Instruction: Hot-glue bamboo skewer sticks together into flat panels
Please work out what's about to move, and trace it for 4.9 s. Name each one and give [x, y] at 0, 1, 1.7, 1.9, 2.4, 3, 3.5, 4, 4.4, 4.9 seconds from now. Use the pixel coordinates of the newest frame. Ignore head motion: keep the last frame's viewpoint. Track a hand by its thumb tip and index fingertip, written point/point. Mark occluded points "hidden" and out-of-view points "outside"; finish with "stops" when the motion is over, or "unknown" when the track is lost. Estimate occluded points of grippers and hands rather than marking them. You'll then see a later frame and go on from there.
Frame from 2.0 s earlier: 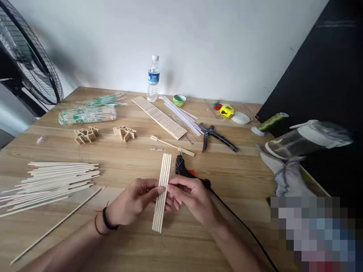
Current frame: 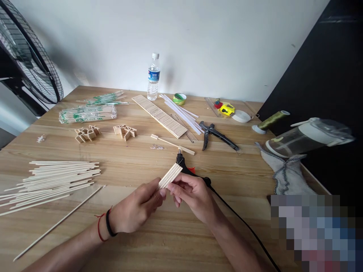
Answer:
flat panel of glued bamboo skewers: [158, 187] [158, 188] [159, 190] [159, 190] [159, 190] [159, 192] [166, 198] [162, 170] [165, 174] [167, 174]
left hand: [171, 189]/[175, 202] [172, 191]/[177, 203] [169, 192]/[167, 205] [170, 193]/[167, 207] [169, 192]/[165, 205] [170, 191]/[161, 205] [177, 201]/[168, 215] [149, 167]/[150, 176] [143, 158]/[151, 172] [150, 164]/[152, 181]
right hand: [166, 184]/[168, 191] [166, 184]/[168, 193] [171, 182]/[173, 190] [172, 183]/[174, 193] [176, 177]/[177, 188] [180, 169]/[179, 187] [190, 163]/[179, 169] [195, 160]/[189, 160] [201, 162]/[185, 158] [202, 160]/[188, 162]

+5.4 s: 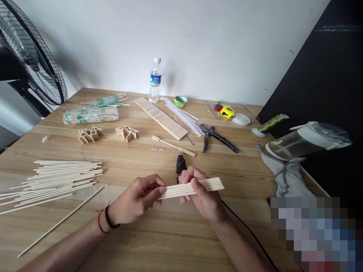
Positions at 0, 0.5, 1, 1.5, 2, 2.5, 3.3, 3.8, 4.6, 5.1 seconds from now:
flat panel of glued bamboo skewers: [188, 189] [196, 193] [196, 193] [197, 194] [198, 186] [206, 184] [206, 181] [208, 184] [190, 184] [179, 196]
left hand: [170, 187]/[164, 197] [174, 201]/[161, 215] [170, 203]/[158, 213] [170, 203]/[158, 213] [169, 194]/[155, 207] [172, 200]/[160, 214] [176, 209]/[172, 213] [173, 195]/[160, 213] [167, 221]/[159, 223] [173, 215]/[161, 220]
right hand: [192, 179]/[186, 186] [204, 168]/[198, 190] [193, 172]/[185, 193] [185, 178]/[182, 196] [197, 166]/[189, 185] [188, 170]/[184, 188] [173, 180]/[179, 194] [179, 178]/[174, 194] [184, 172]/[175, 190] [186, 172]/[175, 187]

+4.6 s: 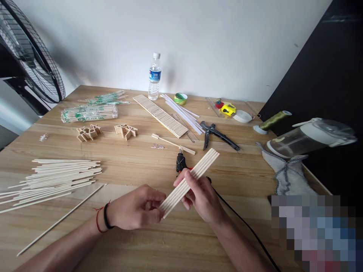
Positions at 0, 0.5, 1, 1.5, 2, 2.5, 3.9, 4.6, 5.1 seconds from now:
flat panel of glued bamboo skewers: [189, 182] [178, 195] [166, 200] [161, 195] [157, 191] hidden [139, 177] [136, 174] [138, 173]
black hot glue gun: [182, 164] [182, 164] [182, 164] [182, 164] [182, 164] [182, 164] [188, 171] [181, 179] [156, 211]
single bamboo skewer: [62, 218] [62, 218] [62, 218] [62, 218] [62, 218] hidden [141, 196] stops
left hand: [166, 220]/[158, 222] [172, 214]/[160, 219] [173, 207]/[166, 215] [169, 199]/[163, 207] [164, 194]/[165, 199] unknown
right hand: [184, 170]/[174, 189] [185, 170]/[174, 185] [183, 171]/[172, 184] [215, 152]/[200, 151] [183, 170]/[170, 177] [188, 169]/[172, 177] [190, 179]/[187, 169] [173, 182]/[176, 190] [157, 236]/[173, 226]

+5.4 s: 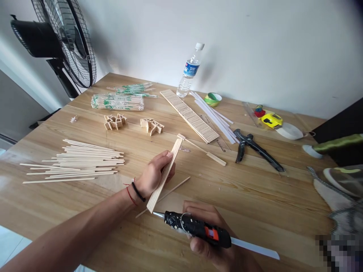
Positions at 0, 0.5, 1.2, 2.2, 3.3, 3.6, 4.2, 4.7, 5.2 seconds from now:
flat panel of glued bamboo skewers: [165, 174] [166, 174] [166, 176] [168, 179] [169, 181] stops
black hot glue gun: [197, 228] [197, 229] [197, 226] [200, 221] [206, 213] [208, 211] [211, 208] [214, 206] [219, 204]
left hand: [178, 152]/[167, 166] [178, 152]/[169, 167] [177, 154]/[169, 170] [181, 158]/[173, 173] [184, 161]/[174, 174] stops
right hand: [192, 249]/[200, 244] [190, 245]/[190, 244] [190, 237]/[192, 244] [191, 230]/[184, 212] [195, 216]/[187, 219] [198, 216]/[188, 206] [200, 210]/[192, 212] [202, 206]/[198, 214] [205, 200]/[213, 218]

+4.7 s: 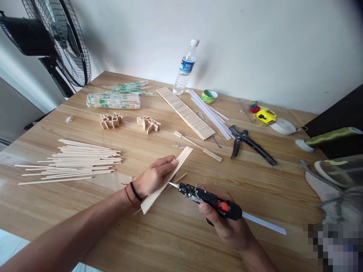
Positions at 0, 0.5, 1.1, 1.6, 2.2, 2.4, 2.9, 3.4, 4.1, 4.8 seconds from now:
black hot glue gun: [210, 200] [214, 198] [216, 197] [218, 196] [222, 195] [226, 194] [236, 191] [240, 189] [248, 187] [253, 185]
right hand: [198, 201]/[194, 209] [201, 195]/[209, 212] [204, 195]/[207, 209] [205, 195]/[209, 209] [207, 193]/[211, 209] [208, 190]/[212, 207] [211, 186]/[215, 204] [213, 182]/[217, 201] [219, 179]/[221, 200] [224, 177]/[225, 198]

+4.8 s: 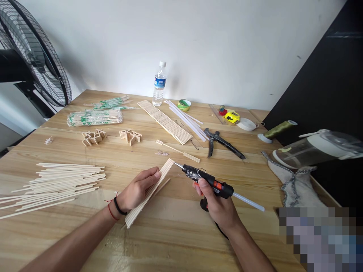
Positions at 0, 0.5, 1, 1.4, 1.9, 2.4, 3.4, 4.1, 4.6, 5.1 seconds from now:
flat panel of glued bamboo skewers: [150, 193] [150, 193] [148, 190] [138, 177] [132, 170] [149, 177] [157, 177] [163, 181] stops
black hot glue gun: [207, 182] [209, 179] [200, 176] [185, 184] stops
single bamboo skewer: [147, 203] [147, 203] [147, 203] [147, 203] [144, 237] [174, 178] [168, 180] [168, 183] stops
left hand: [164, 171]/[154, 184] [163, 172]/[153, 185] [161, 169]/[150, 181] [149, 159]/[143, 169] [140, 153]/[136, 160] [151, 162]/[147, 164] [160, 172]/[158, 173] [164, 180]/[164, 179] stops
right hand: [197, 178]/[203, 197] [205, 172]/[202, 193] [191, 177]/[199, 180] [183, 185]/[177, 179] [150, 228]/[144, 235] [173, 173]/[175, 171] [168, 179]/[170, 179] [167, 183]/[168, 183] [167, 184]/[169, 185] [168, 183]/[170, 188]

